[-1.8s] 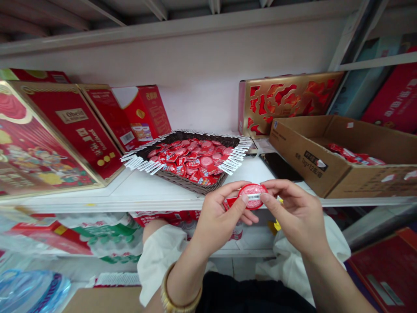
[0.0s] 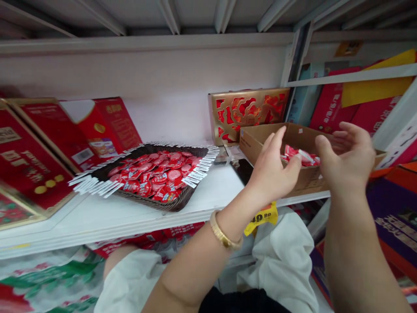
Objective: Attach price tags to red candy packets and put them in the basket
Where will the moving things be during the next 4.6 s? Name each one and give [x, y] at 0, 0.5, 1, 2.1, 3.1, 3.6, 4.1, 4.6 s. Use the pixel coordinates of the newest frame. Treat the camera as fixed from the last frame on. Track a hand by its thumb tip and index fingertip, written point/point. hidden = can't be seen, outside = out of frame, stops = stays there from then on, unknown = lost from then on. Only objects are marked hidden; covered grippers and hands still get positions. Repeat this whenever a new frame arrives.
red candy packet: hidden hidden hidden [195, 207] [210, 209] [216, 210] [234, 202] hidden
white barcode price tag: hidden hidden [187, 185] [203, 204] [214, 208] [220, 208] [237, 205] hidden
left hand: [301, 155]/[291, 126] [163, 167]/[165, 156] [179, 181]/[181, 178] [187, 202]/[202, 187] [212, 207]/[220, 201] [215, 209]/[224, 201] [235, 203]/[240, 197] [297, 163]/[290, 139]
right hand: [317, 132]/[308, 131] [215, 189]/[214, 189] [193, 191]/[194, 190] [217, 204]/[210, 202] [225, 196]/[220, 204] [229, 196]/[226, 207] [237, 202]/[242, 200] [321, 134]/[332, 123]

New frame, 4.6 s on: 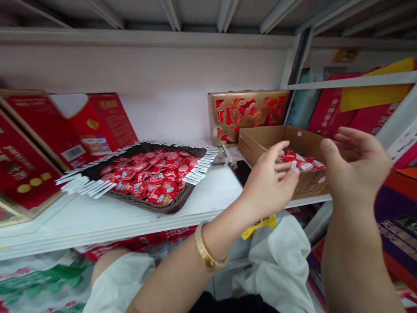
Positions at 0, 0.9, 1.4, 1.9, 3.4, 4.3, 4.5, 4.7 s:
red candy packet: hidden hidden hidden [172, 188] [194, 202] [209, 213] [213, 213] [216, 212]
white barcode price tag: hidden hidden [190, 183] [187, 181] [204, 206] [216, 217] [221, 215] [225, 213]
left hand: [299, 166]/[292, 141] [165, 187]/[170, 195] [169, 188]/[170, 200] [172, 184]/[166, 195] [187, 201]/[187, 194] [212, 215]/[202, 203] [217, 214]/[212, 206] [220, 213]/[215, 205]
right hand: [324, 137]/[334, 127] [203, 189]/[203, 189] [195, 188]/[196, 185] [196, 180]/[194, 182] [218, 212]/[211, 209] [223, 213]/[223, 209] [228, 211]/[227, 207] [232, 209]/[229, 205]

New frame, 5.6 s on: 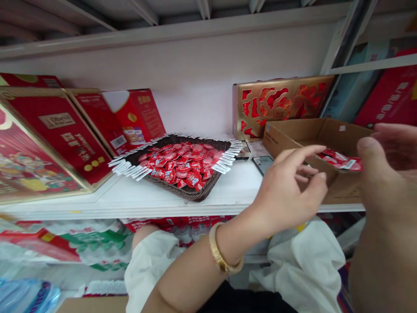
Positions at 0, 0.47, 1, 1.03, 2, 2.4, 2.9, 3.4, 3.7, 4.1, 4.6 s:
red candy packet: hidden hidden [204, 175] [204, 175] [198, 184] [229, 208] [232, 209] [235, 209] [239, 206] [243, 205] [292, 182]
white barcode price tag: hidden [218, 170] [218, 169] [218, 170] [238, 186] [246, 205] [237, 209] [239, 210] [242, 208] [245, 207] [296, 186]
left hand: [325, 175]/[329, 148] [197, 167]/[200, 169] [202, 181]/[203, 181] [203, 182]/[203, 181] [206, 185]/[204, 168] [226, 199]/[235, 190] [236, 208]/[239, 191] [244, 211]/[243, 202] [241, 209]/[240, 200] [246, 211]/[244, 200] [289, 187]/[294, 172]
right hand: [346, 159]/[365, 127] [231, 178]/[230, 175] [223, 176]/[221, 173] [223, 176]/[221, 173] [250, 189]/[249, 187] [258, 206]/[256, 202] [248, 209]/[239, 204] [248, 203]/[245, 200] [250, 202]/[249, 198] [255, 201]/[254, 198] [309, 181]/[311, 176]

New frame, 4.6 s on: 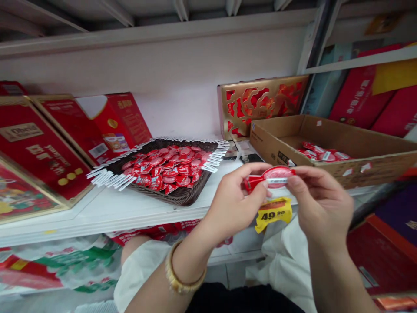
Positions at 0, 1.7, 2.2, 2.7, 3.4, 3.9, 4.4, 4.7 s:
dark wicker basket: [163, 170] [158, 179] [162, 177] stops
red candy packet: hidden hidden hidden hidden [196, 198] [196, 199] [204, 201] [209, 203]
white barcode price tag: hidden [197, 185] [197, 180] [207, 182] [220, 203] [207, 202] [212, 206] [214, 207]
left hand: [271, 183]/[275, 169] [182, 212]/[191, 201] [169, 180]/[175, 176] unknown
right hand: [288, 175]/[290, 171] [206, 190]/[203, 189] [207, 182]/[205, 185] [216, 184]/[215, 184] [229, 217]/[228, 213] [225, 211]/[215, 211] [225, 211]/[222, 196] [224, 205]/[224, 200]

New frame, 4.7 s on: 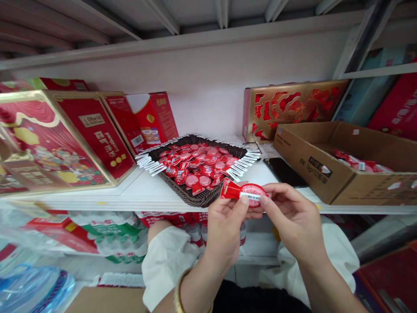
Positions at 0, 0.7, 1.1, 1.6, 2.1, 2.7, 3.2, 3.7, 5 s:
red candy packet: [246, 193] [250, 194] [262, 194] [346, 160] hidden hidden hidden hidden hidden
white barcode price tag: [251, 197] [256, 197] [268, 196] [354, 161] hidden hidden hidden hidden hidden
white barcode price tag: hidden hidden hidden hidden hidden [233, 175] [230, 172] [230, 167] [259, 178]
left hand: [251, 193]/[253, 194] [258, 190]/[258, 200] [267, 190]/[268, 201] [343, 162]/[329, 145] [303, 186]/[319, 167] [204, 181]/[209, 176] [202, 176]/[208, 171] [213, 149]/[211, 149] [235, 189]/[225, 191]
right hand: [261, 197]/[260, 193] [264, 194]/[264, 194] [278, 194]/[276, 193] [364, 163]/[363, 159] [357, 162]/[361, 148] [236, 184]/[239, 180] [231, 180]/[233, 177] [239, 172]/[235, 173] [267, 185]/[264, 186]

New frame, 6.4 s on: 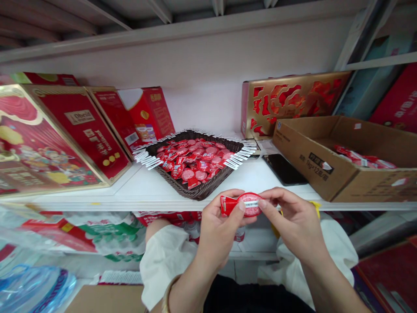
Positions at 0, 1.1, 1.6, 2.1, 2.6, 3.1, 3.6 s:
red candy packet: [244, 204] [253, 208] [326, 171] hidden hidden hidden hidden
red candy packet: hidden hidden hidden hidden [227, 156] [227, 155] [216, 157]
white barcode price tag: [251, 204] [260, 208] [341, 172] hidden hidden hidden hidden
white barcode price tag: hidden hidden hidden hidden [229, 165] [228, 164] [241, 166]
left hand: [248, 202]/[243, 196] [259, 207]/[256, 202] [328, 174]/[316, 155] [296, 166]/[306, 151] [220, 163]/[225, 161] [222, 162]/[224, 160] [215, 166]/[221, 166]
right hand: [259, 201]/[257, 201] [260, 205]/[264, 204] [343, 171]/[343, 164] [362, 157]/[365, 146] [237, 174]/[236, 168] [234, 168]/[232, 169] [253, 169]/[248, 169]

